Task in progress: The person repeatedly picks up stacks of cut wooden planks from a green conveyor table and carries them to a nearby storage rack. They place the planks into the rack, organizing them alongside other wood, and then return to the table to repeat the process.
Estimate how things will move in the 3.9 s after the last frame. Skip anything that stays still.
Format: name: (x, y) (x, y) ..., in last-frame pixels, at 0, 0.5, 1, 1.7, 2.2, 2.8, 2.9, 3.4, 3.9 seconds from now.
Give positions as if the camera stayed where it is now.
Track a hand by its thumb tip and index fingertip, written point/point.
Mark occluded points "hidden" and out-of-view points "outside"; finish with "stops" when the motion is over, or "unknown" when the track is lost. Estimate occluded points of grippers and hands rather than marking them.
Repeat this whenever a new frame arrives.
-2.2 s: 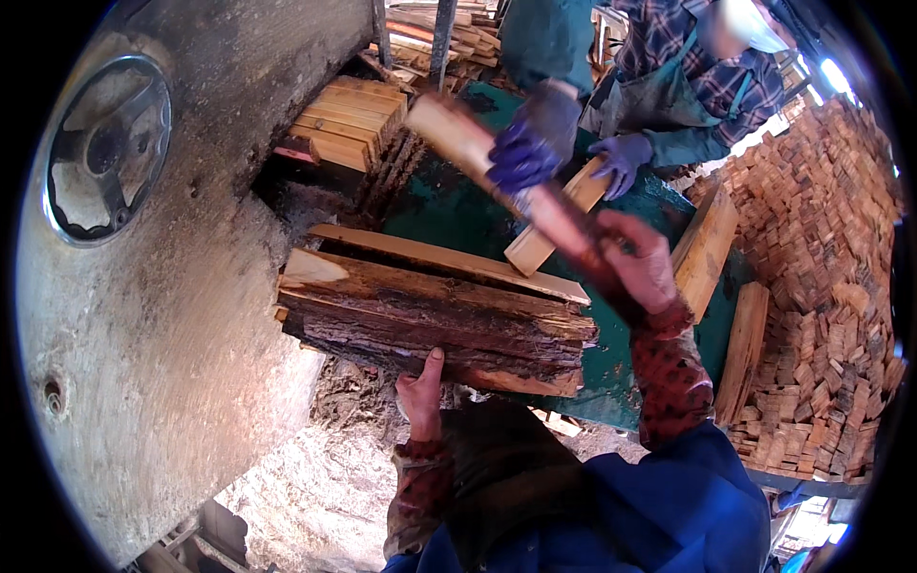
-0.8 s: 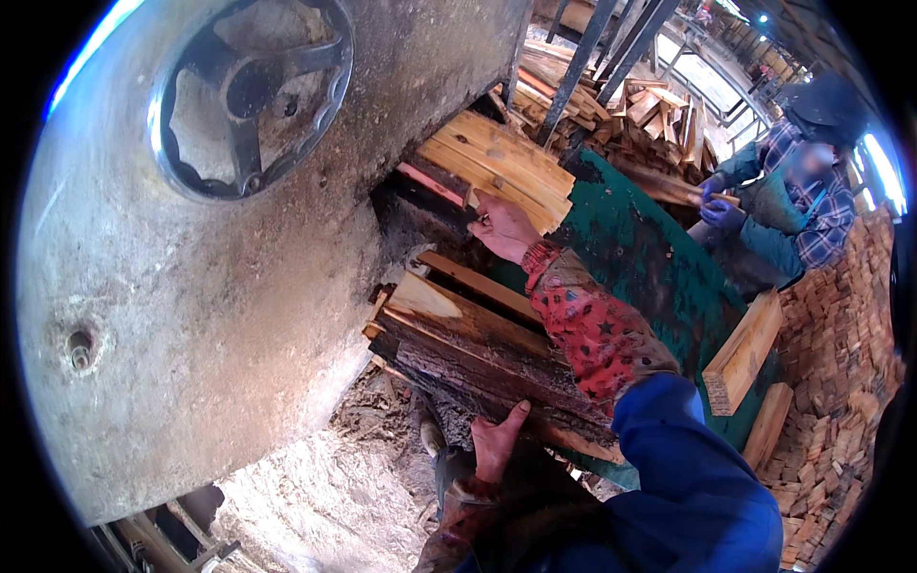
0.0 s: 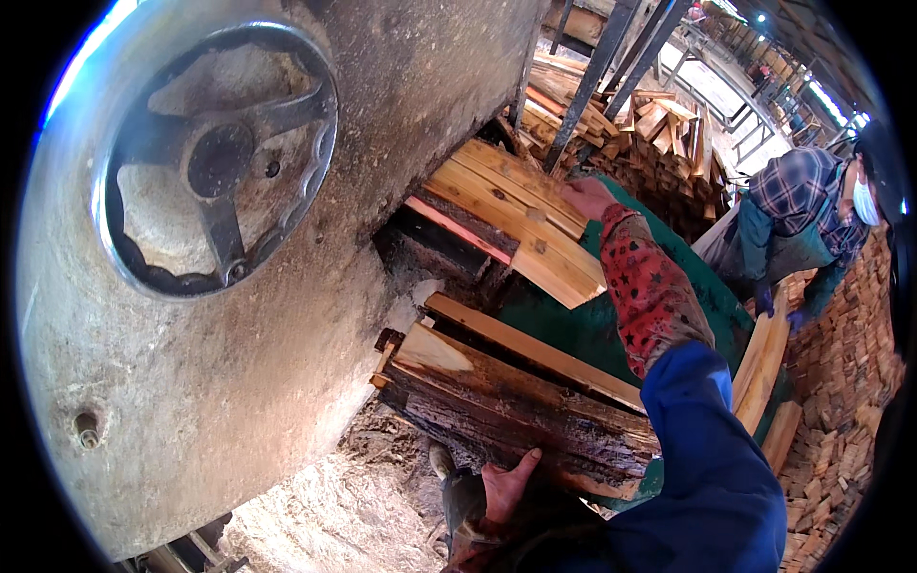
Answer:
long bark slab with a pale oval patch: hidden (541, 178) (592, 231) (638, 257) (549, 325) (504, 425) stops
left hand: (536, 450)/(529, 445) (529, 454)/(516, 444) (517, 455)/(495, 443) (514, 449)/(497, 442) (522, 446)/(511, 436) (505, 455)/(491, 461) (506, 453)/(493, 457) (507, 449)/(501, 447) (489, 440)/(495, 432)
right hand: (555, 190)/(566, 194) (578, 198)/(577, 213) (666, 330)/(683, 300) (674, 339)/(690, 309) (659, 414)/(664, 365) (602, 481)/(615, 438) (602, 480)/(613, 439) (598, 478)/(606, 442) (565, 468)/(581, 432)

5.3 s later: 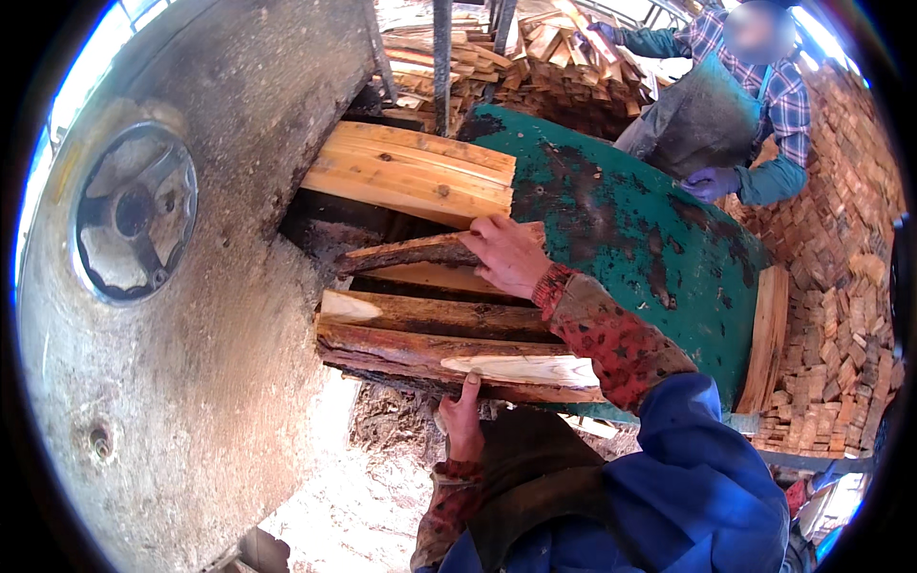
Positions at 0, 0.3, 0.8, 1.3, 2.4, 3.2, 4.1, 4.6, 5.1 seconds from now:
wide tapered brown bark slab: (437, 251) (432, 251) (440, 261) (519, 139) (515, 286) (474, 262) (438, 272) (442, 268) (423, 269)
left hand: (471, 374)/(463, 373) (472, 372)/(469, 376) (481, 368)/(468, 379) (479, 367)/(474, 367) (467, 370)/(464, 376) (478, 369)/(474, 371) (462, 373)/(454, 368) (449, 372)/(451, 369) (444, 365)/(442, 370)
right hand: (479, 268)/(466, 236) (467, 263)/(466, 234) (462, 265)/(466, 247) (501, 216)/(508, 187) (555, 330)/(562, 298) (523, 293)/(509, 254) (488, 285)/(487, 273) (481, 284)/(481, 274) (474, 282)/(475, 276)

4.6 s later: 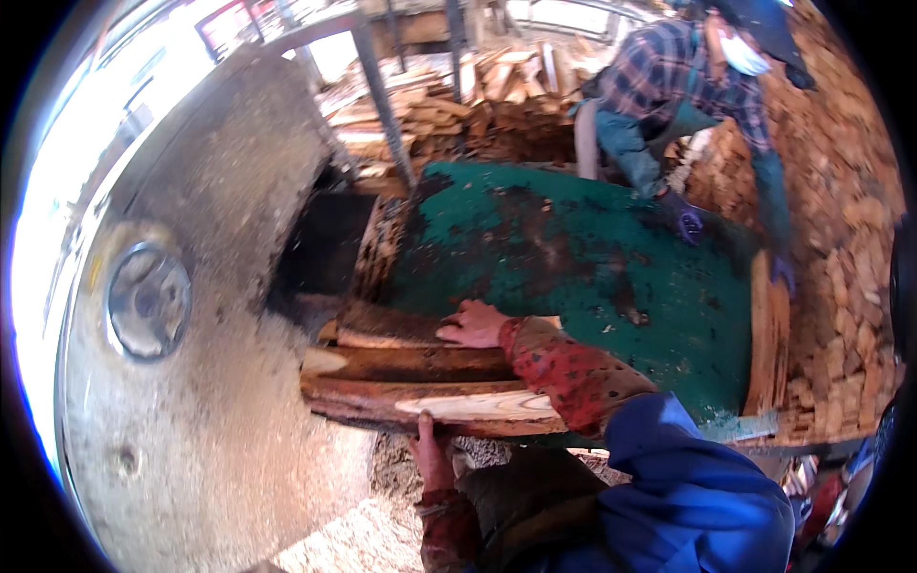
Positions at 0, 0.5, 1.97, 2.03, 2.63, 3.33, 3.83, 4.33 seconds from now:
right hand: (439, 336)/(445, 326) (431, 335)/(439, 328) (435, 332)/(459, 324) (438, 336)/(459, 325) (453, 399)/(462, 373) (456, 397)/(466, 368) (455, 401)/(465, 374) (453, 403)/(463, 376)

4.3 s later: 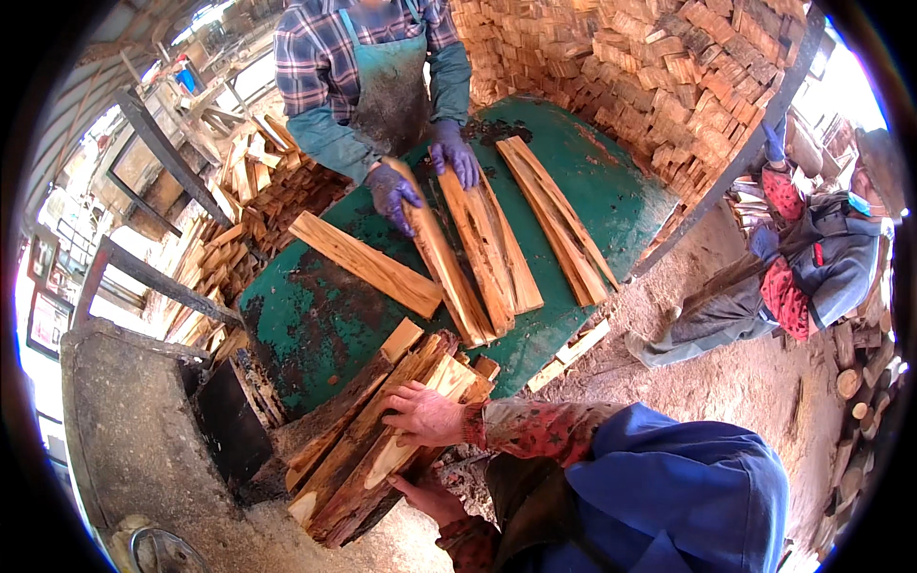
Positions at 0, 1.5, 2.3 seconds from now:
thin pale wooden plank: (566, 209) (565, 191) (570, 163)
right hand: (403, 445)/(389, 421) (597, 242)/(594, 239) (605, 276)/(613, 231)

